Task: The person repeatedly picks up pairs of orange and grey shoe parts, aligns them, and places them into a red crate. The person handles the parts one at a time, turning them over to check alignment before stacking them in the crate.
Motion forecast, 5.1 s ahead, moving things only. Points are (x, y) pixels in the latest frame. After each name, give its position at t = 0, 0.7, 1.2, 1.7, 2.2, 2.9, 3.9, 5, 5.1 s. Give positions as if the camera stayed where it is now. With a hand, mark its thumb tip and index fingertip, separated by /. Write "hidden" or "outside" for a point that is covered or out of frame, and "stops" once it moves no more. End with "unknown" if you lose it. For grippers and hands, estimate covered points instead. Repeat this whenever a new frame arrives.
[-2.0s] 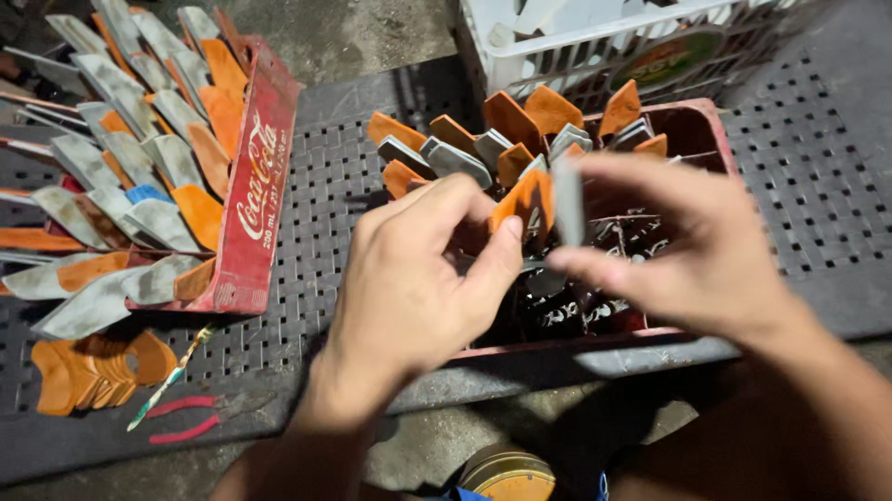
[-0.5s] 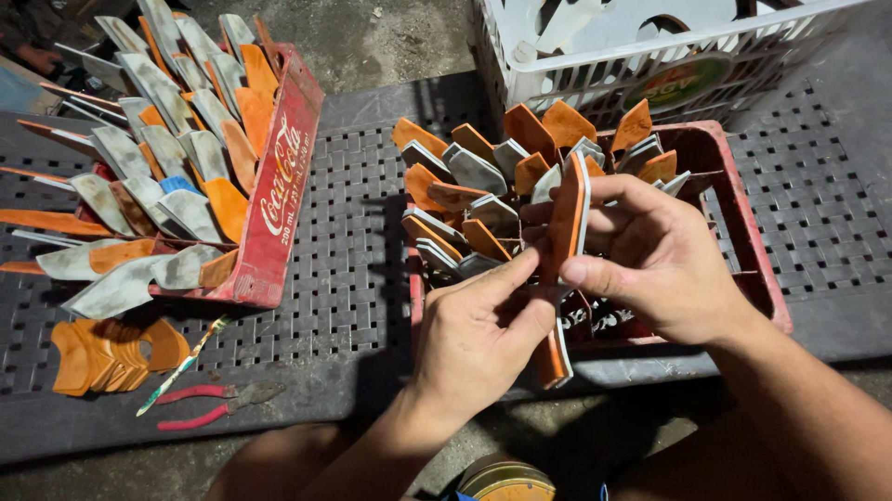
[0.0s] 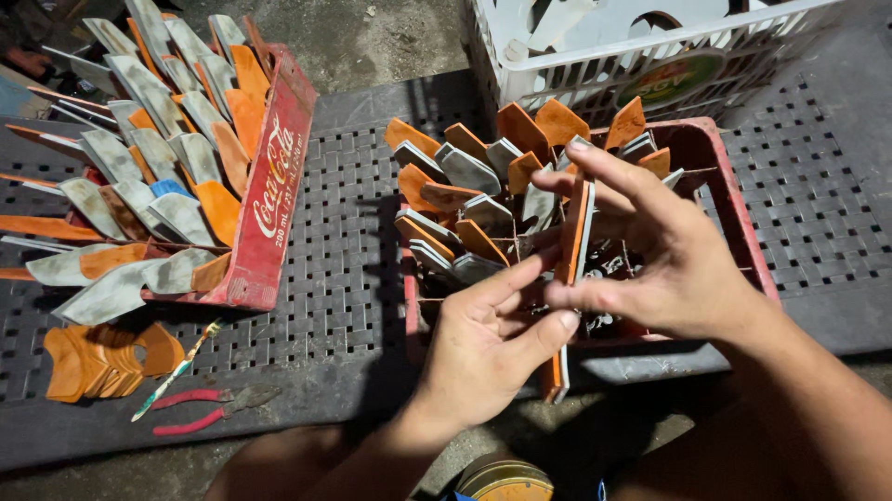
orange and grey shoe part stack: (569, 271) (569, 262) (568, 278) (566, 294) (596, 302) (615, 293) (606, 269) (559, 266) (560, 266)
left hand: (564, 321)/(548, 255) (567, 319)/(552, 280) (577, 326)/(590, 305) (578, 330)/(590, 311) (606, 347)/(611, 328) (585, 344)/(604, 345) (562, 321)/(538, 268) (542, 290)/(531, 242) (544, 292)/(533, 243)
right hand: (564, 300)/(581, 142) (593, 239)/(591, 140) (568, 301)/(563, 163) (557, 305)/(548, 175) (661, 144)/(577, 210) (706, 123)/(597, 210) (578, 285)/(556, 213) (574, 241)/(556, 192) (574, 243)/(557, 192)

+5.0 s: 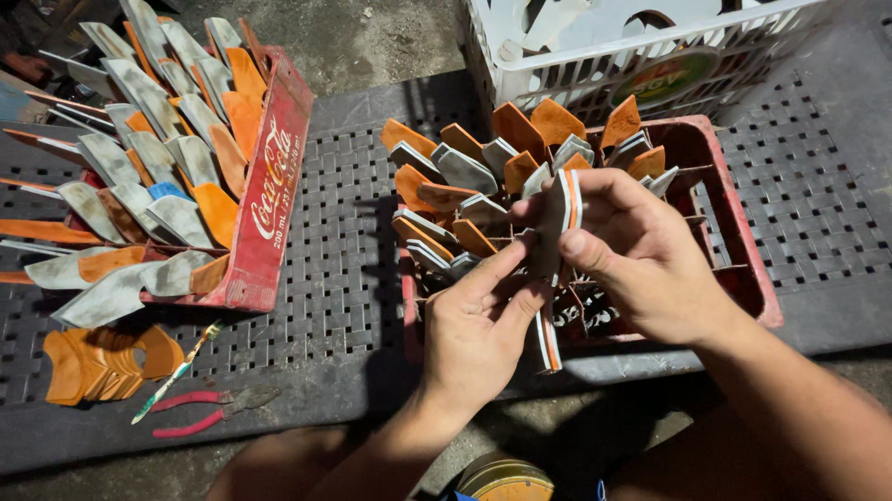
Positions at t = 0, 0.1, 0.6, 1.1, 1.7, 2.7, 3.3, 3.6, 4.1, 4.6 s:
orange and grey shoe part stack: (556, 264) (556, 264) (564, 272) (559, 280) (580, 285) (565, 323) (546, 307) (633, 137) hidden hidden
left hand: (540, 289)/(528, 241) (541, 290)/(530, 242) (553, 299)/(548, 265) (562, 315)/(534, 253) (569, 322)/(550, 280) (554, 315)/(583, 373) (540, 312)/(567, 354) (516, 279)/(561, 315) (437, 279)/(430, 270) (467, 285)/(454, 261)
right hand: (570, 239)/(552, 190) (570, 241)/(553, 191) (576, 234)/(563, 193) (551, 322)/(564, 176) (566, 232)/(561, 214) (586, 261)/(561, 269) (537, 255)/(538, 257) (697, 58)/(677, 57) (608, 195)/(605, 188) (504, 262)/(488, 248)

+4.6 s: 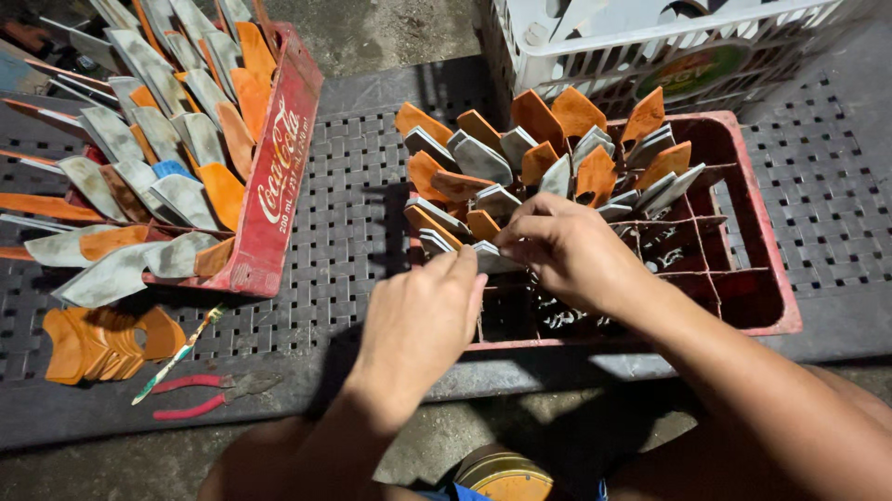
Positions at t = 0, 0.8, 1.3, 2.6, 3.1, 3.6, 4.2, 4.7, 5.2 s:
orange and grey shoe part pair: (489, 244) (488, 223) (574, 287) (583, 300) (587, 275) (584, 306) (580, 291) (565, 305) (421, 224)
left hand: (481, 279)/(467, 254) (484, 305)/(478, 277) (548, 318)/(556, 281) (573, 327)/(562, 305) (571, 319)/(554, 265) (576, 332)/(571, 293) (572, 326)/(564, 285) (566, 338)/(575, 303) (446, 251)/(452, 222)
right hand: (518, 256)/(503, 241) (510, 251)/(508, 236) (596, 254)/(565, 224) (579, 296)/(599, 168) (595, 269)/(594, 139) (578, 311)/(565, 178) (619, 258)/(578, 165) (607, 227)/(573, 200) (543, 204)/(546, 193)

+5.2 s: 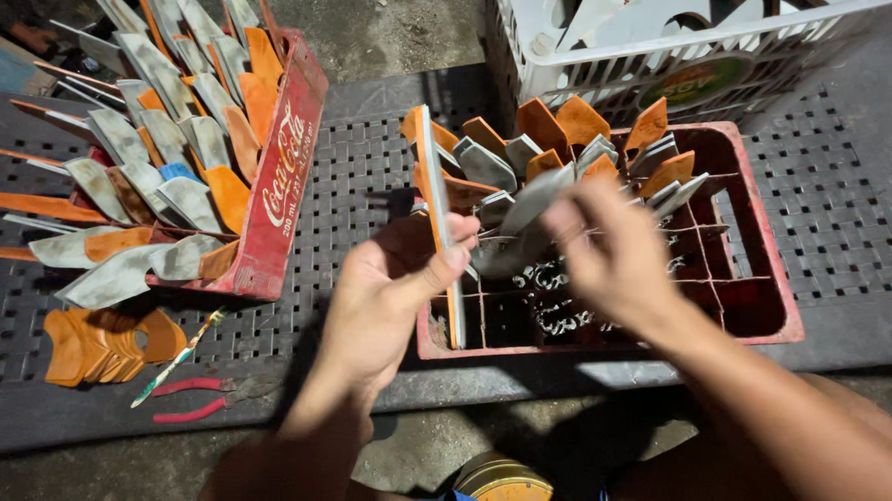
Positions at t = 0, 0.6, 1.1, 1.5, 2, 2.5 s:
orange and grey shoe part pair: (440, 230) (573, 282) (602, 332) (615, 291) (561, 267) (569, 268)
grey shoe part: (530, 209) (523, 235) (513, 338) (518, 307) (547, 259) (552, 263)
left hand: (456, 257)/(462, 228) (535, 334)/(537, 306) (507, 382)/(521, 367) (530, 326)/(535, 273) (539, 290)/(525, 253) (543, 296)/(531, 258)
right hand: (552, 211)/(555, 200) (575, 314)/(550, 249) (629, 372)/(560, 300) (625, 326)/(559, 248) (570, 276)/(545, 219) (583, 263)/(556, 205)

